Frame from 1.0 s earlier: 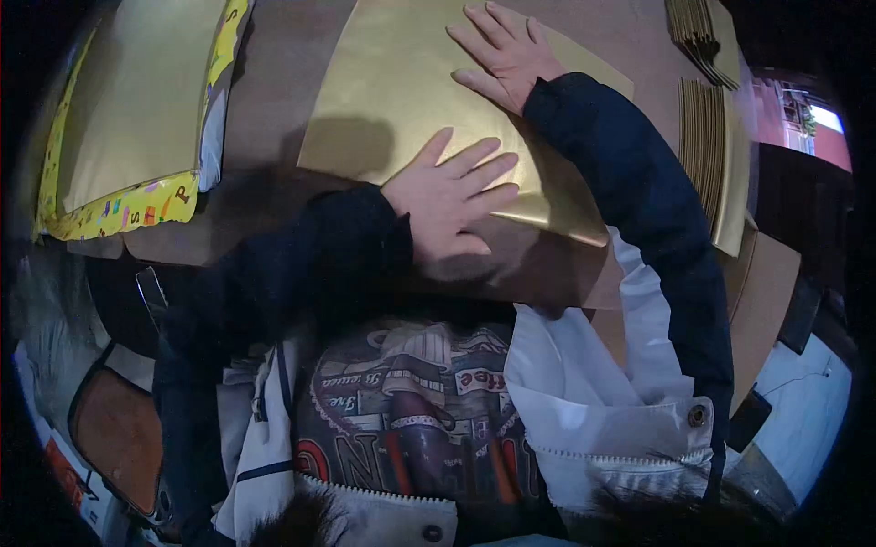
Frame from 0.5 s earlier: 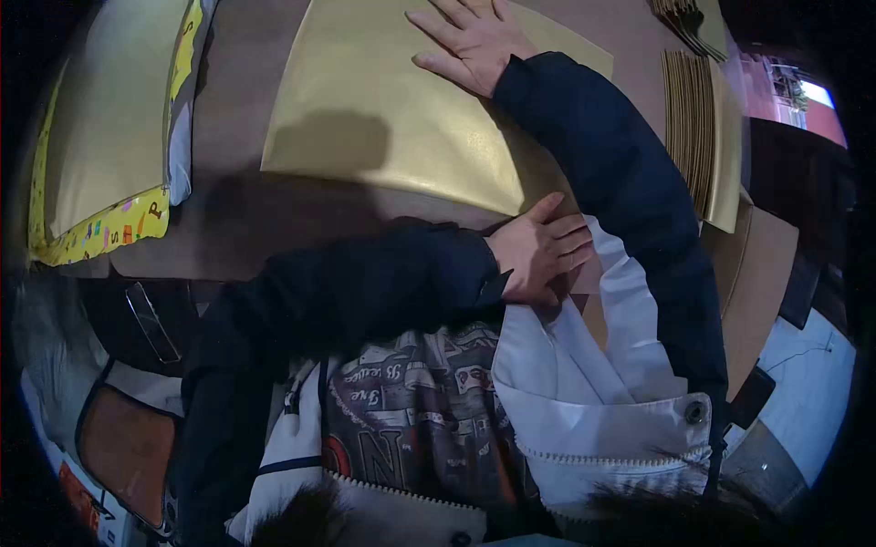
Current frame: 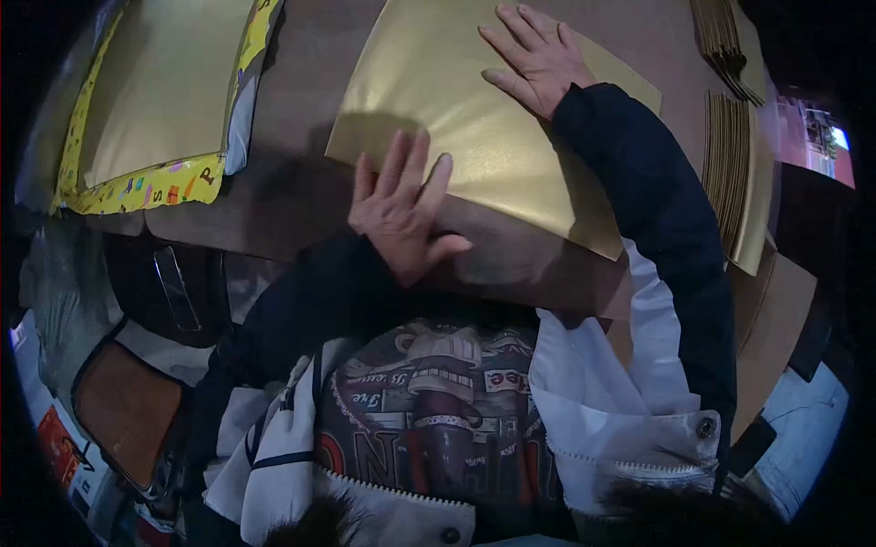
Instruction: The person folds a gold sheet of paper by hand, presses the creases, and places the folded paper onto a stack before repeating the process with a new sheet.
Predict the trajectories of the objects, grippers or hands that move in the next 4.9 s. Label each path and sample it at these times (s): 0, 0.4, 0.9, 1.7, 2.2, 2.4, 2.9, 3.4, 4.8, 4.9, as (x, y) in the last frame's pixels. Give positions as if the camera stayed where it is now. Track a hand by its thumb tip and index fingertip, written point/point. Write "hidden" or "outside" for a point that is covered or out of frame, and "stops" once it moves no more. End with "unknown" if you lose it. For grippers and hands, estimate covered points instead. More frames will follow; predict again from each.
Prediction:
gold paper sheet: (493, 123) (496, 119) (492, 111) (529, 103) (523, 107) (512, 105) (524, 97) outside (494, 214) (492, 216)
left hand: (467, 250)/(449, 163) (428, 244)/(405, 159) (571, 318)/(603, 251) (404, 129)/(383, 65) (388, 96)/(369, 47) (403, 54)/(376, 13) (396, 58)/(364, 31) (375, 20)/outside (380, 257)/(395, 246) (378, 258)/(393, 244)

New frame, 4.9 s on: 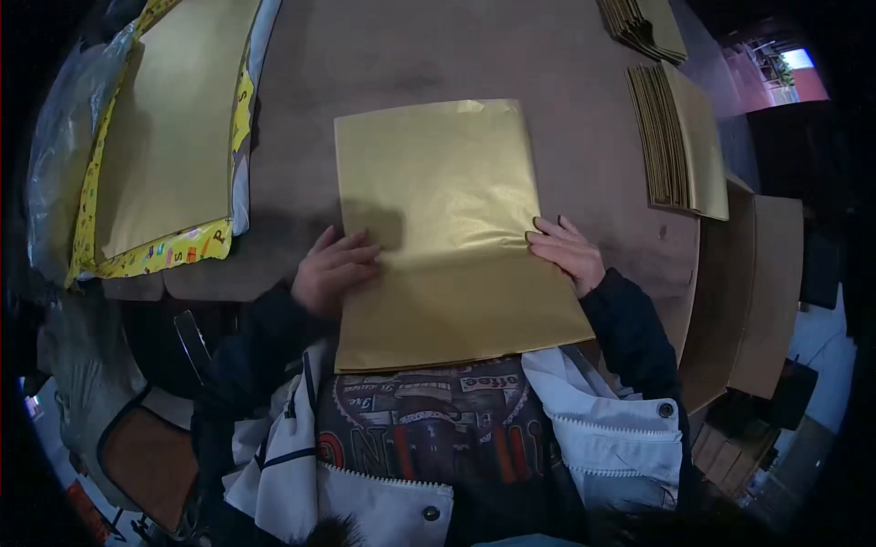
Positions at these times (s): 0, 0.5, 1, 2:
gold paper sheet: (446, 232) (438, 169) stops
left hand: (361, 285)/(370, 271) (354, 211)/(355, 193) (353, 118)/(341, 103) (354, 125)/(351, 113)
right hand: (542, 268)/(532, 250) (540, 183)/(547, 175) (532, 175)/(539, 172) (539, 177)/(542, 169)

